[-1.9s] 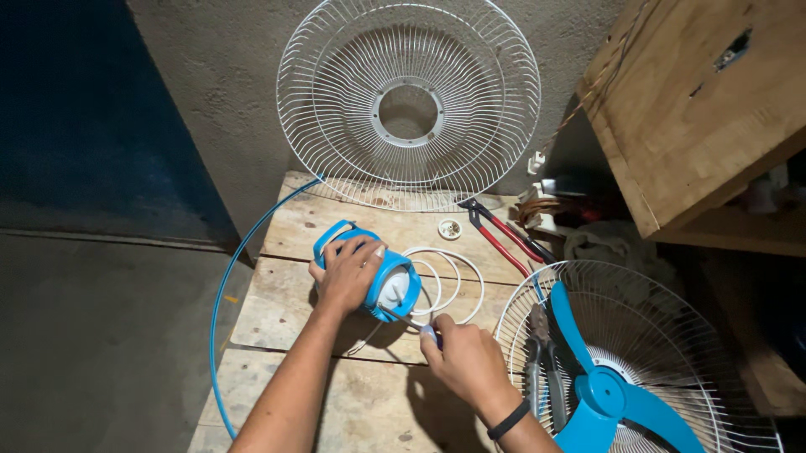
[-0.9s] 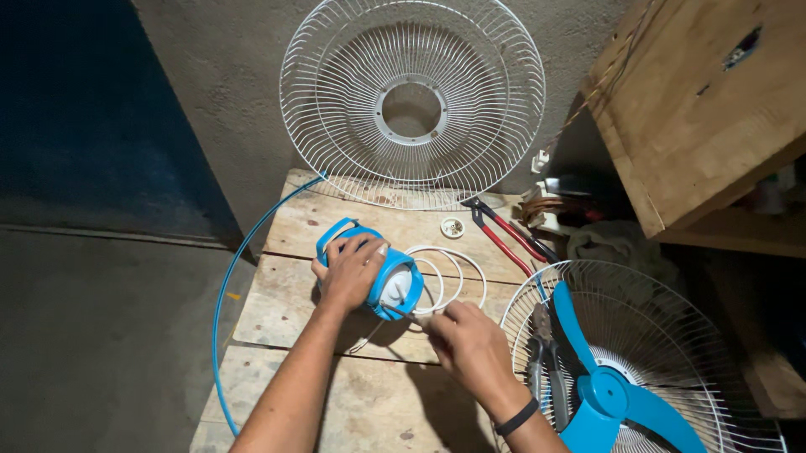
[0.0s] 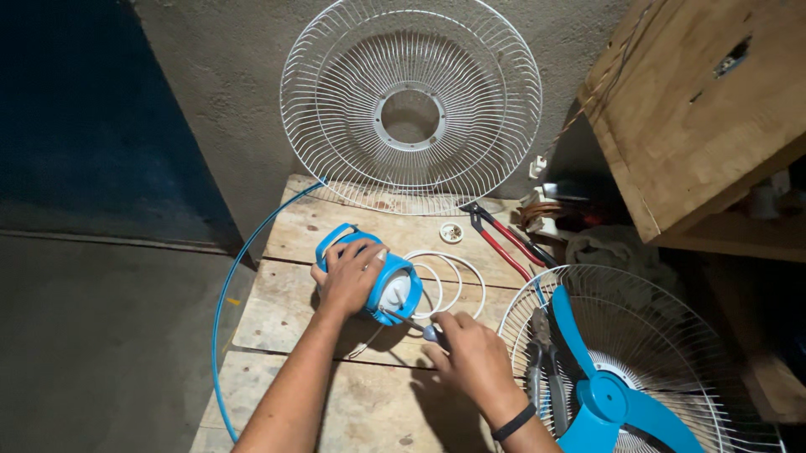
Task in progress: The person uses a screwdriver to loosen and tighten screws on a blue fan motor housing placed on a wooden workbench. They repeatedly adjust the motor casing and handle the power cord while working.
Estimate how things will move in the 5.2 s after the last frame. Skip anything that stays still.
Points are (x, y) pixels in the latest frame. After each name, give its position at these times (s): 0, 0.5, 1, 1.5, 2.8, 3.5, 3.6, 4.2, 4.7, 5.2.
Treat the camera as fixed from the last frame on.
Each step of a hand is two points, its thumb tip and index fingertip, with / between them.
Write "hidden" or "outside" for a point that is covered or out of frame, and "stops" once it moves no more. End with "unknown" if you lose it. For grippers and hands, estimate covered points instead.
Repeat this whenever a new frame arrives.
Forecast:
screwdriver with lavender and black handle: (427, 332) (425, 333) (452, 337) (446, 333) (449, 329) (445, 330) (447, 331) (442, 328) (446, 322) (449, 322)
left hand: (381, 260)/(382, 251) (381, 261)/(382, 251) (391, 267)/(386, 251) (394, 271)/(387, 253) (389, 265)/(386, 253) stops
right hand: (430, 343)/(435, 320) (431, 346)/(432, 322) (458, 344)/(464, 333) (456, 332)/(456, 334) (460, 325)/(458, 341) (446, 335)/(454, 338) (448, 331)/(454, 345) (445, 327)/(447, 339) (457, 332)/(447, 321) (452, 327)/(453, 317)

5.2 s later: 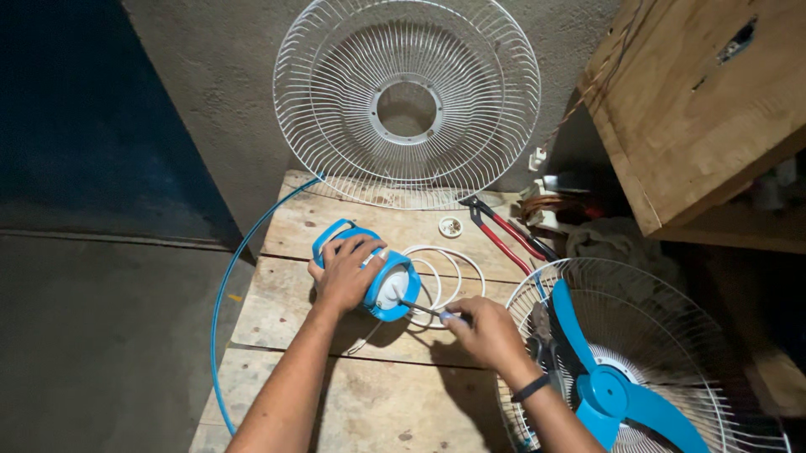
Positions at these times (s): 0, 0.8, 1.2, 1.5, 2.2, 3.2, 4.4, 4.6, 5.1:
right hand: (448, 321)/(449, 311) (447, 332)/(448, 309) (444, 327)/(441, 314) (444, 329)/(456, 321) (454, 331)/(444, 315) (446, 316)/(453, 320) (446, 325)/(448, 330) (450, 325)/(446, 338) (449, 320)/(452, 329)

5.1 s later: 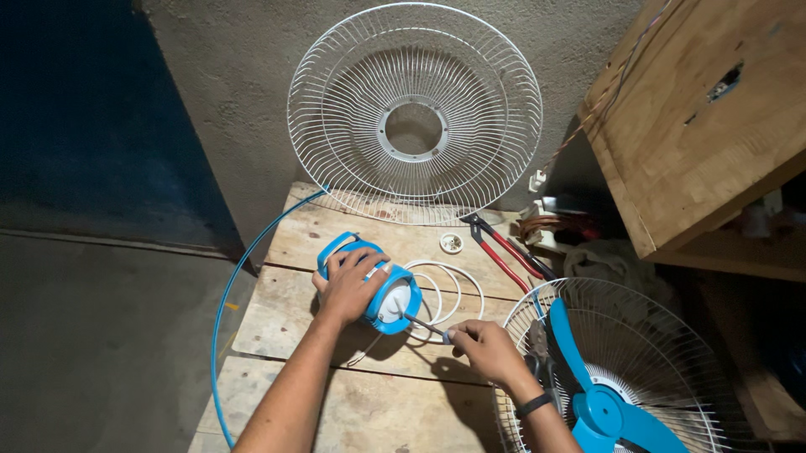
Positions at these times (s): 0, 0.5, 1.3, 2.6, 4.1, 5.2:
right hand: (450, 334)/(453, 343) (450, 333)/(453, 341) (445, 336)/(454, 333) (448, 349)/(449, 324) (447, 335)/(456, 333) (452, 335)/(460, 336)

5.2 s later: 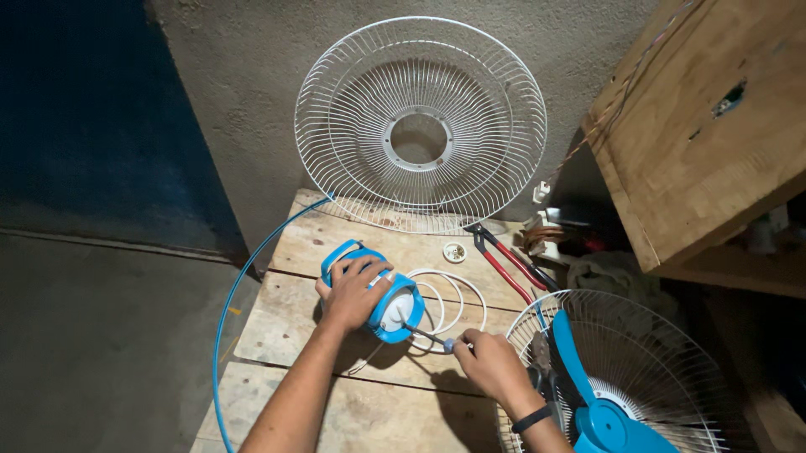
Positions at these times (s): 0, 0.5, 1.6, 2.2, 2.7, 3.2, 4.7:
right hand: (454, 343)/(462, 344) (450, 347)/(457, 339) (459, 360)/(451, 330) (449, 356)/(448, 336) (458, 353)/(463, 344) (451, 353)/(457, 346) (456, 351)/(445, 370)

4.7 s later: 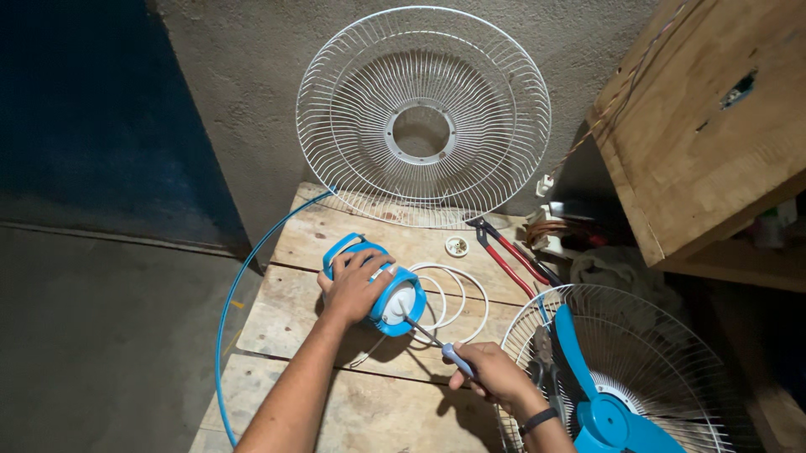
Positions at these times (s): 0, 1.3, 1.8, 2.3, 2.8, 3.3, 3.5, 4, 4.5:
right hand: (458, 346)/(447, 364) (457, 347)/(462, 339) (455, 341)/(456, 334) (456, 341)/(462, 339) (458, 337)/(461, 337) (453, 338)/(459, 337) stops

